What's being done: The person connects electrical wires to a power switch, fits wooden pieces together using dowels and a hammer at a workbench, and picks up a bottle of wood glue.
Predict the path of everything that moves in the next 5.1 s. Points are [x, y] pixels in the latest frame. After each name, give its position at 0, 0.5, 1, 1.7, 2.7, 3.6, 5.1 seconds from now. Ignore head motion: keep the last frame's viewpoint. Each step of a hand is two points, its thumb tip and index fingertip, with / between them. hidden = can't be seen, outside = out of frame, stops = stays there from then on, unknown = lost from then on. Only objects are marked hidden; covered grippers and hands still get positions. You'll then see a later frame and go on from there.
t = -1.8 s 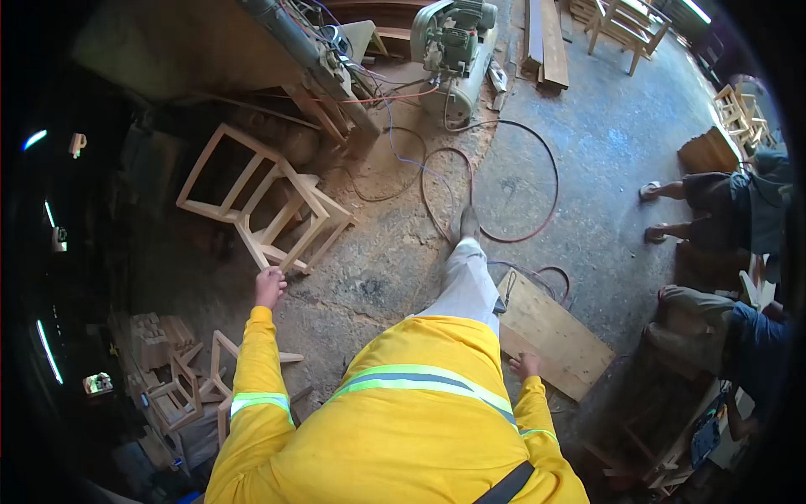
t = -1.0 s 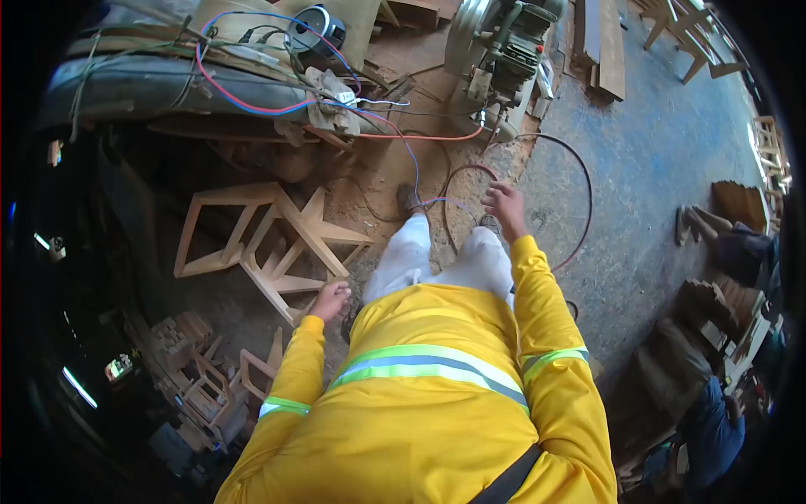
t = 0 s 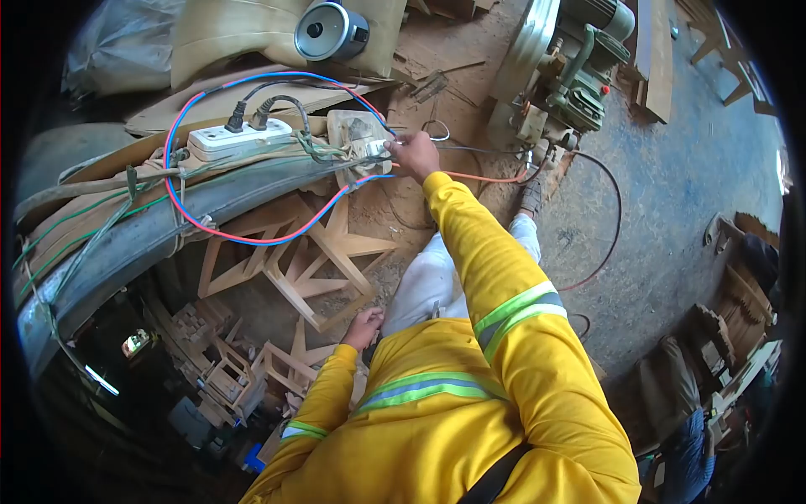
left hand: [382, 317]/[383, 311] [374, 303]/[375, 296] [357, 248]/[355, 237] [350, 192]/[350, 195] [349, 196]/[346, 190] [345, 195]/[341, 197] [352, 196]/[341, 177]
right hand: [387, 144]/[399, 144] [381, 150]/[392, 151] [382, 151]/[394, 153] [380, 154]/[394, 159] [381, 152]/[394, 152] [384, 150]/[395, 154] [424, 151]/[428, 156]

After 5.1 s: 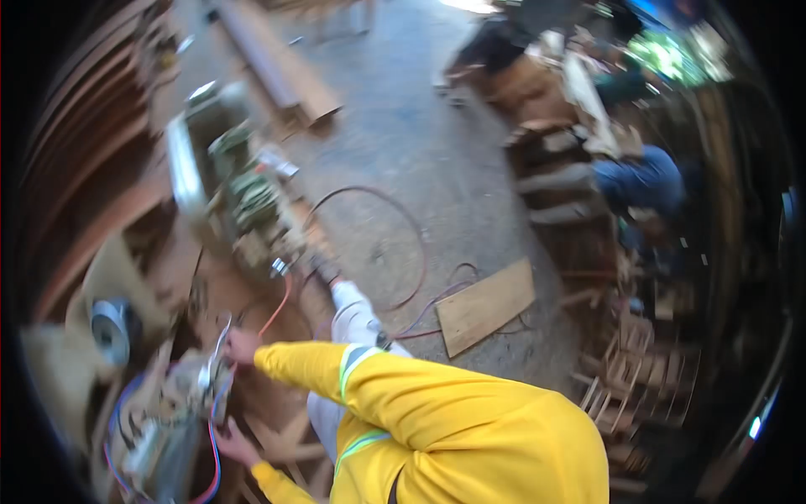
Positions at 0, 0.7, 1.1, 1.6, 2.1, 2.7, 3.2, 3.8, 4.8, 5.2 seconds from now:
left hand: [229, 419]/[213, 416] [227, 398]/[210, 408] [223, 397]/[207, 404] [222, 392]/[210, 401] [225, 396]/[213, 408] [230, 398]/[218, 407] [302, 382]/[297, 386] [282, 358]/[279, 364] [276, 430]/[268, 427] [267, 433]/[258, 429]
right hand: [226, 348]/[232, 346] [414, 318]/[415, 317] [388, 306]/[388, 305] [400, 311]/[402, 307] [392, 305]/[394, 302] [392, 301]/[395, 298] [394, 279]/[391, 285] [380, 255]/[378, 254] [210, 376]/[202, 375] [216, 378]/[206, 374]

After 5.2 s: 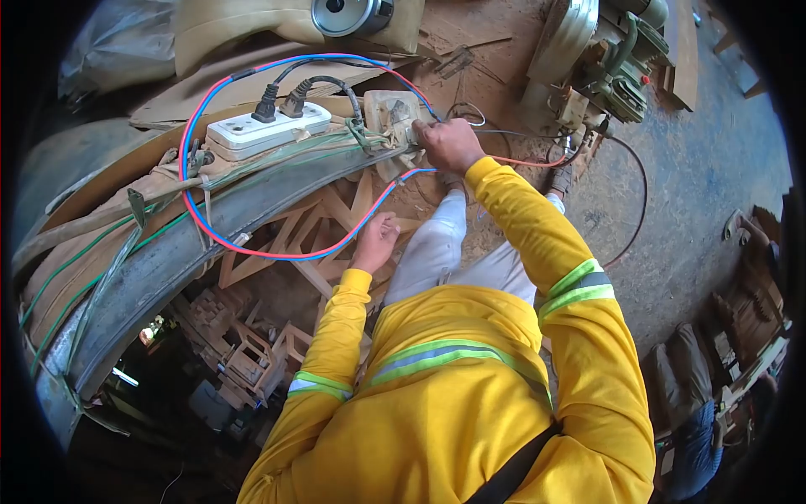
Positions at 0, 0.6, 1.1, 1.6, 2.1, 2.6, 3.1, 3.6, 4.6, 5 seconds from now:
small white plug adapter: hidden hidden hidden hidden [470, 175] [459, 184] [463, 194] [468, 205] [491, 171] [497, 150]
red and blue electrical wire: [233, 77] [233, 77] [220, 60] [204, 60] [204, 53] [205, 64] [190, 80] [212, 70] [234, 76] [250, 79]
left hand: [397, 227]/[393, 214] [394, 233]/[388, 219] [402, 234]/[396, 222] [437, 165]/[455, 162] [451, 164]/[458, 174] [444, 177]/[457, 186] [444, 187]/[460, 199] [443, 182]/[465, 194] [491, 182]/[487, 163] [496, 160]/[483, 150]
right hand: [429, 144]/[423, 130] [429, 147]/[420, 130] [441, 128]/[438, 116] [478, 149]/[465, 128] [493, 187]/[476, 157] [470, 204]/[474, 173] [470, 164]/[480, 192] [491, 180]/[470, 207] [484, 172]/[485, 171] [489, 150]/[491, 164]

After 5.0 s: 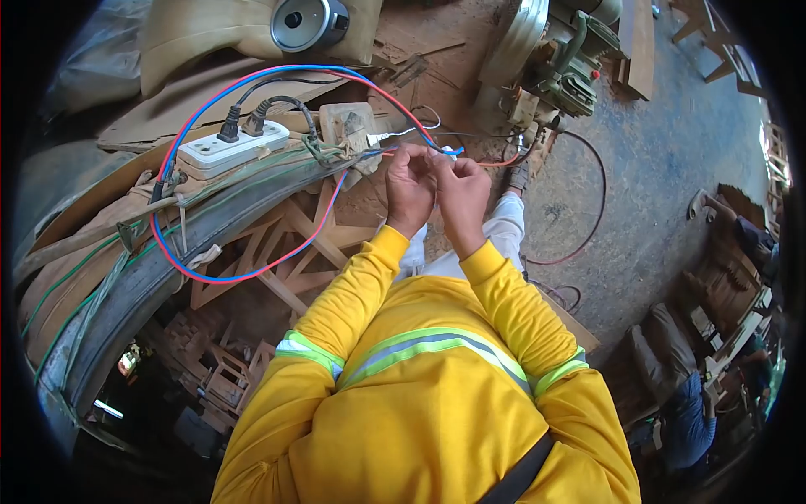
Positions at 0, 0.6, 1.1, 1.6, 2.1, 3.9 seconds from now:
small white plug adapter: [446, 154] [423, 141] [379, 138] hidden hidden hidden
red and blue electrical wire: [214, 101] [189, 130] [194, 128] [185, 144] [181, 145] [278, 120]
left hand: [446, 163]/[433, 155] [418, 177]/[407, 161] [395, 199]/[387, 177] [386, 210]/[382, 193] [384, 214]/[380, 198] [371, 218]/[369, 211]
right hand: [438, 154]/[441, 167] [421, 152]/[427, 142] [384, 147]/[376, 129] [377, 151]/[369, 136] [375, 151]/[365, 138] [514, 215]/[511, 201]

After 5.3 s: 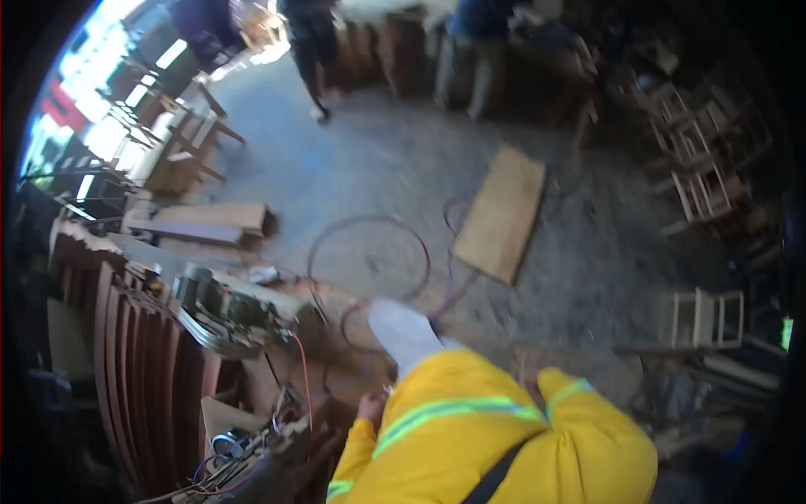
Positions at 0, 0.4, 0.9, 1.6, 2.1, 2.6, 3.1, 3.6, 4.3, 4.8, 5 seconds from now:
left hand: [384, 396]/[379, 394] [414, 353]/[406, 353] [666, 93]/[663, 72] [681, 13]/[678, 2] [690, 16]/[691, 13] [671, 21]/[671, 20] [664, 35]/[662, 36] [668, 40]/[668, 43] [649, 22]/[648, 24] [645, 18]/[646, 20] [645, 17]/[645, 18]
right hand: [516, 384]/[514, 380] [530, 311]/[528, 305] [618, 267]/[614, 262] [622, 206]/[619, 202] [623, 113]/[624, 111] [663, 140]/[664, 138] [675, 144]/[674, 142] [655, 111]/[653, 110] [635, 72]/[634, 73] [633, 48]/[631, 49] [638, 50]/[637, 51]

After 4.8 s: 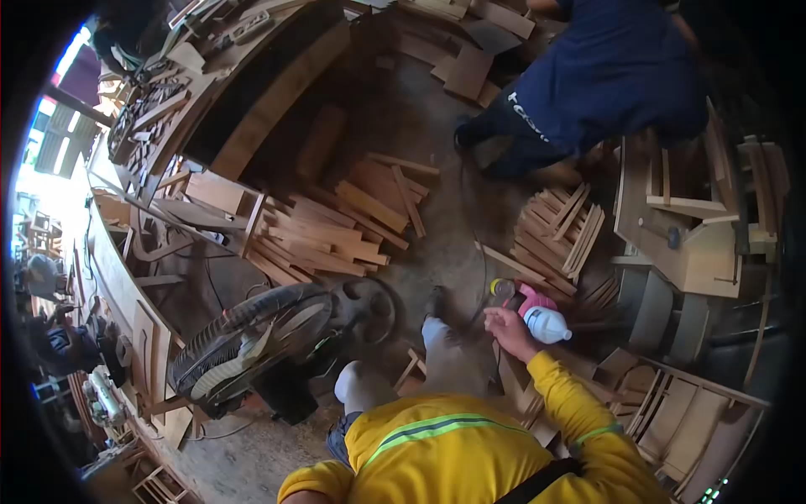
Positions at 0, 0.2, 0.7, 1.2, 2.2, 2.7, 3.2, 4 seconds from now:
short wooden piece with dowels: outside outside outside outside [269, 7] [268, 8] [240, 50] [248, 57]
left hand: outside outside [688, 201]/[666, 226] outside outside [237, 17]/[240, 23] [224, 67]/[222, 76] [209, 87]/[194, 105]
right hand: [485, 321]/[483, 312] [518, 333]/[513, 327] [527, 214]/[525, 215] [479, 77]/[475, 73] [303, 5]/outside outside [285, 23]/[267, 22] [278, 31]/[260, 31]

